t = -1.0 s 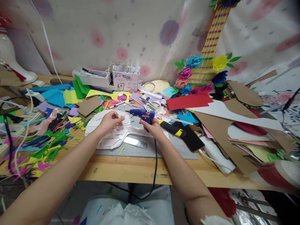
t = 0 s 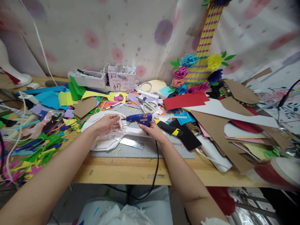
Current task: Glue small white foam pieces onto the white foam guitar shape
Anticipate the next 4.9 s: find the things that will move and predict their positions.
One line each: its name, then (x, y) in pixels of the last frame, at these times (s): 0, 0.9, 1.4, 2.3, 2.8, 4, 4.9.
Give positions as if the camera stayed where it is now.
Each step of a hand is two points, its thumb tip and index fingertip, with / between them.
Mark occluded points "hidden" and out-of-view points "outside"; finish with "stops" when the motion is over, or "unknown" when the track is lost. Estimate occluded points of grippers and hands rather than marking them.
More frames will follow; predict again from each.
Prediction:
blue hot glue gun: (140, 119) (155, 110) (153, 111) (154, 111) (152, 112) (148, 114) (164, 108)
small white foam piece: (121, 123) (127, 122) (127, 124) (124, 126) (124, 126) (126, 127) hidden
left hand: (123, 117)/(122, 119) (120, 126)/(127, 125) (116, 126)/(127, 126) (120, 128)/(123, 125) (123, 129)/(124, 124) (126, 130)/(126, 123) (123, 126)/(124, 119)
right hand: (138, 125)/(140, 127) (150, 115)/(149, 119) (148, 115)/(148, 120) (148, 116)/(148, 119) (147, 116)/(147, 120) (145, 118)/(145, 122) (158, 111)/(158, 114)

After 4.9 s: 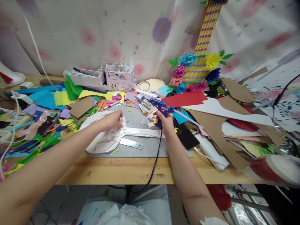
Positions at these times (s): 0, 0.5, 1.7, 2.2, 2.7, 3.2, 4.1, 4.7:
blue hot glue gun: (162, 108) (174, 110) (171, 111) (171, 111) (163, 113) (153, 117) (158, 116) (159, 116)
white-handled scissors: (145, 105) (145, 105) (131, 102) (128, 103) stops
small white foam piece: hidden hidden hidden (149, 112) (133, 109) (134, 115) (100, 116) (98, 126)
left hand: (122, 126)/(122, 119) (142, 118)/(141, 117) (129, 107)/(130, 105) (146, 112)/(152, 111) (133, 107)/(133, 107) (134, 113)/(133, 115) (104, 117)/(105, 112) (104, 128)/(104, 123)
right hand: (156, 111)/(157, 113) (169, 112)/(169, 114) (165, 113)/(164, 117) (165, 113)/(164, 117) (158, 117)/(157, 121) (151, 121)/(153, 126) (154, 119)/(153, 123) (154, 120)/(153, 124)

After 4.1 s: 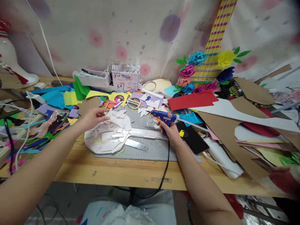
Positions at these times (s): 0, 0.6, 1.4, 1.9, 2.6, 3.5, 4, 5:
blue hot glue gun: (165, 117) (165, 117) (165, 117) (165, 117) (166, 116) (156, 122) (159, 120) (160, 120)
small white foam piece: (106, 116) (104, 125) (98, 136) (98, 132) hidden hidden hidden hidden
long white foam piece: hidden hidden hidden hidden (123, 110) (135, 118) (135, 122) (94, 119)
left hand: (110, 118)/(111, 112) (110, 128)/(109, 123) (101, 141)/(99, 135) (101, 135)/(96, 130) (123, 115)/(121, 111) (136, 119)/(137, 119) (135, 122)/(137, 123) (98, 124)/(94, 122)
right hand: (160, 120)/(159, 125) (160, 121)/(159, 125) (160, 121)/(159, 125) (160, 121)/(159, 125) (161, 120)/(160, 123) (154, 128)/(154, 129) (156, 126)/(156, 126) (156, 126)/(158, 126)

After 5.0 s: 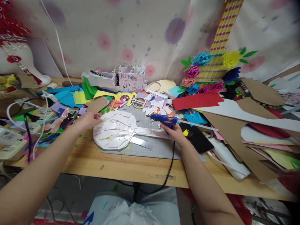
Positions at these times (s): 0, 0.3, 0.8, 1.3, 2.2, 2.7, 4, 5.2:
blue hot glue gun: (165, 119) (165, 119) (165, 119) (166, 119) (175, 113) (164, 119) (167, 117) (178, 113)
narrow white foam strip: hidden hidden hidden hidden (150, 110) (142, 113) hidden (115, 111)
left hand: (105, 122)/(101, 120) (106, 124)/(102, 118) (102, 118)/(98, 116) (103, 120)/(100, 115) (148, 115)/(148, 111) (141, 113)/(142, 113) unknown
right hand: (161, 125)/(162, 125) (161, 125)/(163, 126) (161, 125)/(162, 126) (162, 123)/(162, 126) (169, 116)/(169, 121) (161, 124)/(163, 127) (162, 122)/(164, 124) (171, 116)/(171, 119)

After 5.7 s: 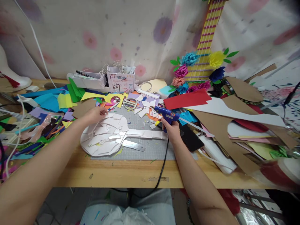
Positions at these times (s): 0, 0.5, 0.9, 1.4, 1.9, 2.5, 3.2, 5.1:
blue hot glue gun: (167, 115) (170, 114) (171, 113) (155, 120) (159, 117) (162, 116) (153, 122) (157, 118)
wide white foam piece: (143, 112) (143, 112) (142, 111) (137, 116) (137, 117) (120, 113) (130, 118) (123, 114)
right hand: (161, 118)/(162, 122) (164, 117)/(164, 120) (165, 116)/(165, 120) (152, 126)/(153, 127) (155, 122)/(155, 124) (157, 121)/(157, 124) (150, 127)/(150, 127) (153, 124)/(153, 123)

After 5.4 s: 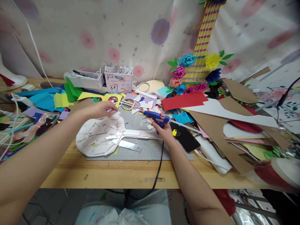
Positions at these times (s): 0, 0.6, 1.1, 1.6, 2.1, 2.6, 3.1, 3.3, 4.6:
blue hot glue gun: (157, 117) (157, 118) (160, 116) (163, 115) (164, 115) (152, 120) (152, 119) (153, 118) (142, 125)
small white foam triangle: (135, 111) (135, 111) (135, 111) (135, 111) (137, 110) (131, 118) (132, 118) (133, 118) (82, 114)
left hand: (113, 116)/(117, 112) (113, 122)/(120, 120) (116, 121)/(117, 121) (118, 117)/(121, 116) (133, 113)/(135, 110) (130, 115)/(129, 118) (131, 115)/(133, 117) (131, 114)/(133, 117) (82, 113)/(85, 113)
right hand: (152, 122)/(153, 124) (152, 122)/(153, 123) (155, 120)/(156, 123) (158, 118)/(158, 122) (158, 118)/(157, 123) (149, 125)/(149, 127) (149, 124)/(150, 126) (150, 123)/(151, 125) (140, 140)/(142, 126)

